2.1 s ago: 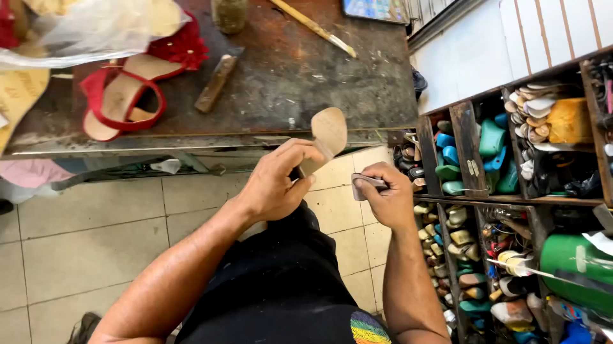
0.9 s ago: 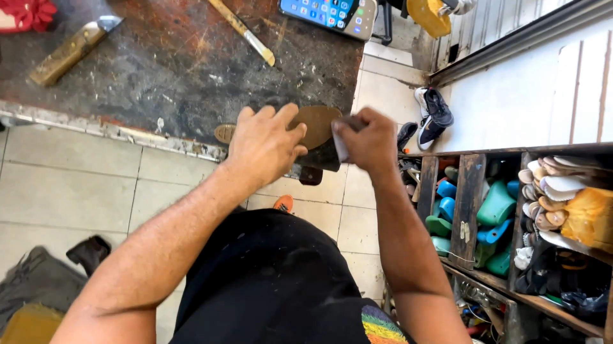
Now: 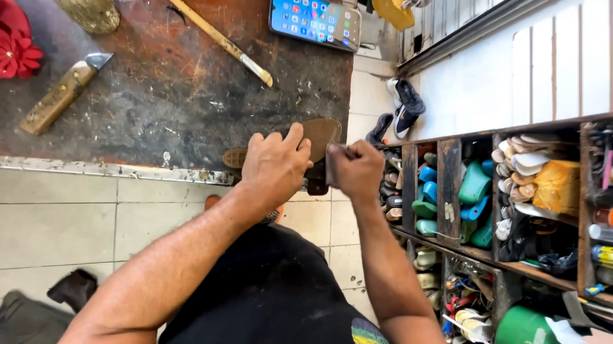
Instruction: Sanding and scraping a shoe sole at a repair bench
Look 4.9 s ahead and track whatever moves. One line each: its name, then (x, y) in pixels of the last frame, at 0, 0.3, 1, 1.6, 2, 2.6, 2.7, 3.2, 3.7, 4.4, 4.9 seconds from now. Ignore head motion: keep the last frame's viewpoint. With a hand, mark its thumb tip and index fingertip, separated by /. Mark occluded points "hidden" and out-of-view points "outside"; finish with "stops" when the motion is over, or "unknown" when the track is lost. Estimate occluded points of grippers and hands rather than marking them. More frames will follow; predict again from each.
brown shoe sole: (292, 143) (291, 142) (286, 141) (275, 137) (285, 144) (267, 131) (269, 131) (267, 133) stops
folded piece of sandpaper: (332, 164) (339, 156) (335, 147) (324, 140) (332, 143) (315, 136) (329, 143) (311, 129) (310, 162) (304, 162) (302, 155)
left hand: (310, 162)/(305, 143) (311, 161)/(305, 142) (280, 148)/(273, 153) (308, 159)/(278, 138) (290, 136)/(255, 113) (293, 142)/(245, 116) (296, 146)/(245, 117) (297, 152)/(244, 118) (273, 137)/(247, 119) stops
right hand: (333, 150)/(345, 159) (343, 136)/(355, 147) (322, 141)/(334, 137) (311, 131)/(327, 130) (317, 134)/(334, 129) (304, 126)/(324, 124) (315, 134)/(337, 132) (300, 114)/(327, 114) (298, 154)/(316, 155) (286, 158)/(306, 149) (288, 151)/(305, 145)

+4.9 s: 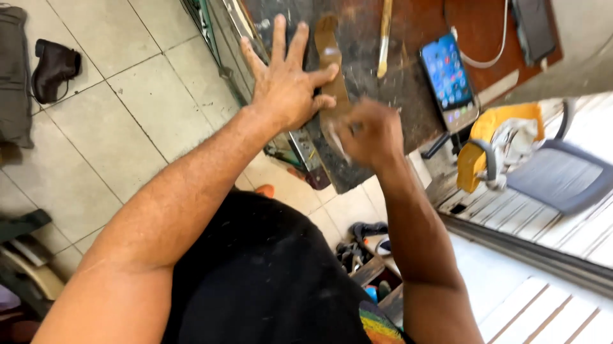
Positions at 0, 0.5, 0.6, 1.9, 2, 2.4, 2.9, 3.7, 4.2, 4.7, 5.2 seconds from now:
brown shoe sole: (333, 88) (334, 92) (334, 90) (333, 88) (333, 88) (331, 85) (329, 83) (333, 87) (344, 114) (300, 64) (306, 80)
folded piece of sandpaper: (335, 138) (359, 165) (361, 161) (348, 144) (343, 126) (332, 108) (333, 107) (335, 106) (373, 206) (345, 155) (327, 107)
left hand: (340, 99)/(335, 70) (337, 118)/(334, 71) (336, 124)/(332, 66) (329, 140)/(333, 66) (328, 139)/(332, 66) (330, 145)/(332, 65) (330, 144)/(330, 50) (328, 144)/(331, 61) (338, 97)/(358, 93) (299, 80)/(315, 65) (301, 95)/(316, 49)
right hand: (331, 122)/(346, 134) (356, 151)/(370, 160) (358, 143)/(373, 161) (346, 125)/(358, 138) (343, 104)/(355, 113) (330, 84)/(344, 97) (326, 86)/(345, 96) (333, 76)/(338, 84) (365, 187)/(374, 193) (349, 130)/(363, 137) (328, 89)/(340, 97)

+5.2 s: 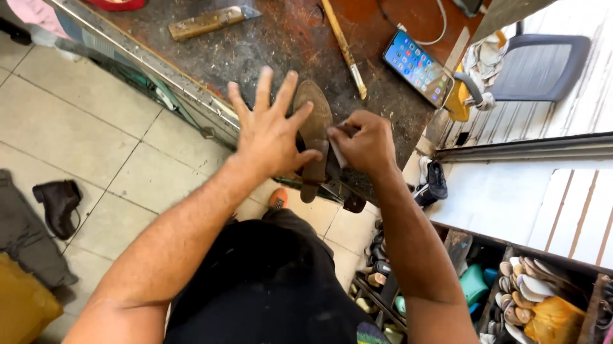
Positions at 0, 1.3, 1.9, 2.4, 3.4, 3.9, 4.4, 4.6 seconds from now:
folded piece of sandpaper: (338, 147) (306, 134) (308, 133) (326, 113) (333, 155) (305, 137) (324, 140) (317, 141)
left hand: (315, 151)/(308, 110) (322, 167)/(298, 85) (322, 168)/(295, 86) (320, 166)/(297, 91) (321, 166)/(296, 85) (320, 168)/(301, 85) stops
right hand: (332, 133)/(345, 134) (298, 120)/(313, 125) (302, 115)/(312, 121) (324, 98)/(340, 101) (330, 139)/(345, 149) (310, 132)/(320, 137) (323, 134)/(340, 139) (311, 134)/(325, 137)

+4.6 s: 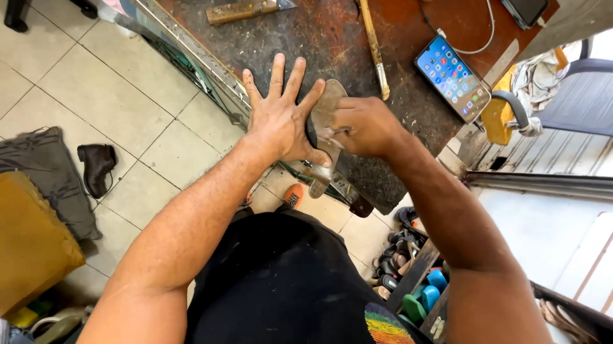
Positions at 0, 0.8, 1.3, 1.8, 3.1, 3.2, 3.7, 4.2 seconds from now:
brown shoe sole: (326, 136) (328, 134) (329, 134) (327, 135) (322, 142) (327, 137) (326, 137) (340, 134)
folded piece of sandpaper: (331, 137) (348, 154) (339, 99) (332, 101) (318, 125) (330, 97) (338, 159) (387, 181)
left hand: (332, 167)/(321, 80) (332, 167)/(321, 78) (328, 166)/(318, 83) (330, 166)/(306, 76) (331, 166)/(304, 76) (331, 164)/(306, 75) (327, 164)/(304, 74) (337, 130)/(339, 111)
right hand: (326, 129)/(340, 134) (345, 134)/(361, 150) (337, 78)/(345, 80) (327, 81)/(337, 82) (316, 106)/(324, 109) (328, 78)/(340, 81) (333, 147)/(344, 149) (381, 171)/(387, 160)

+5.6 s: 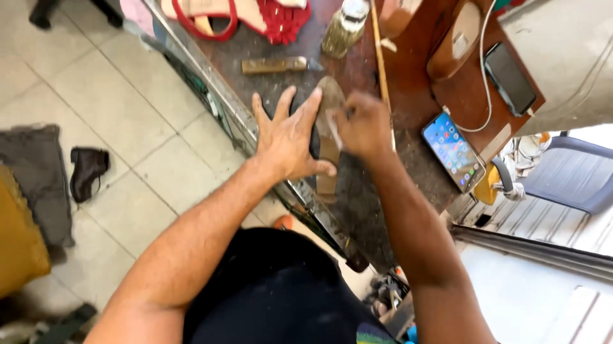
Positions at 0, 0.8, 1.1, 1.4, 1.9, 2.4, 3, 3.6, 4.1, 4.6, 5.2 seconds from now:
folded piece of sandpaper: (334, 127) (339, 169) (328, 164) (329, 156) (325, 169) (325, 148) (343, 161) (345, 171) (344, 174) (333, 178) (330, 177)
left hand: (332, 175)/(317, 94) (331, 187)/(324, 106) (330, 188)/(322, 105) (329, 192)/(321, 106) (329, 195)/(321, 105) (329, 196)/(320, 105) (330, 195)/(322, 106) (329, 198)/(322, 106) stops
right hand: (333, 112)/(347, 114) (338, 152)/(351, 163) (330, 150)/(343, 159) (331, 145)/(335, 152) (325, 155)/(332, 166) (320, 132)/(330, 135) (335, 144)/(351, 151) (341, 153)/(356, 165) (336, 159)/(346, 165) (319, 170)/(337, 168) (329, 163)/(335, 173)

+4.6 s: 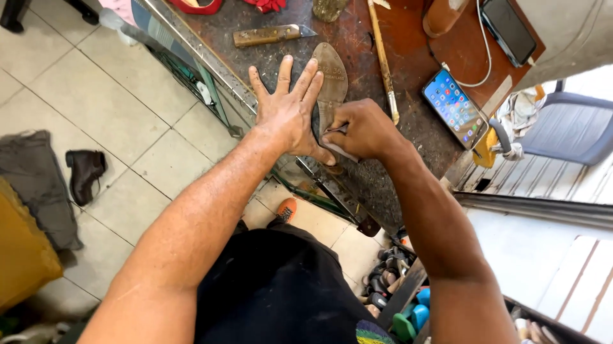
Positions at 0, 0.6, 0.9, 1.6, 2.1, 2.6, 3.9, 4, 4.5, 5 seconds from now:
folded piece of sandpaper: (338, 146) (334, 146) (341, 138) (381, 160) (347, 150) (345, 148) (340, 146) (346, 140) (355, 155) (356, 128)
left hand: (335, 165)/(321, 74) (333, 168)/(320, 74) (337, 166)/(320, 73) (336, 140)/(334, 123) (335, 154)/(331, 114) (334, 159)/(332, 114) (333, 162)/(327, 104) (332, 164)/(326, 105) (335, 163)/(329, 104) (337, 163)/(327, 98)
right hand: (323, 139)/(341, 135) (332, 132)/(339, 140) (330, 121)/(347, 127) (373, 145)/(384, 145) (340, 138)/(351, 135) (343, 131)/(352, 135) (332, 136)/(345, 134) (335, 122)/(355, 124) (350, 146)/(360, 147) (360, 107)/(369, 123)

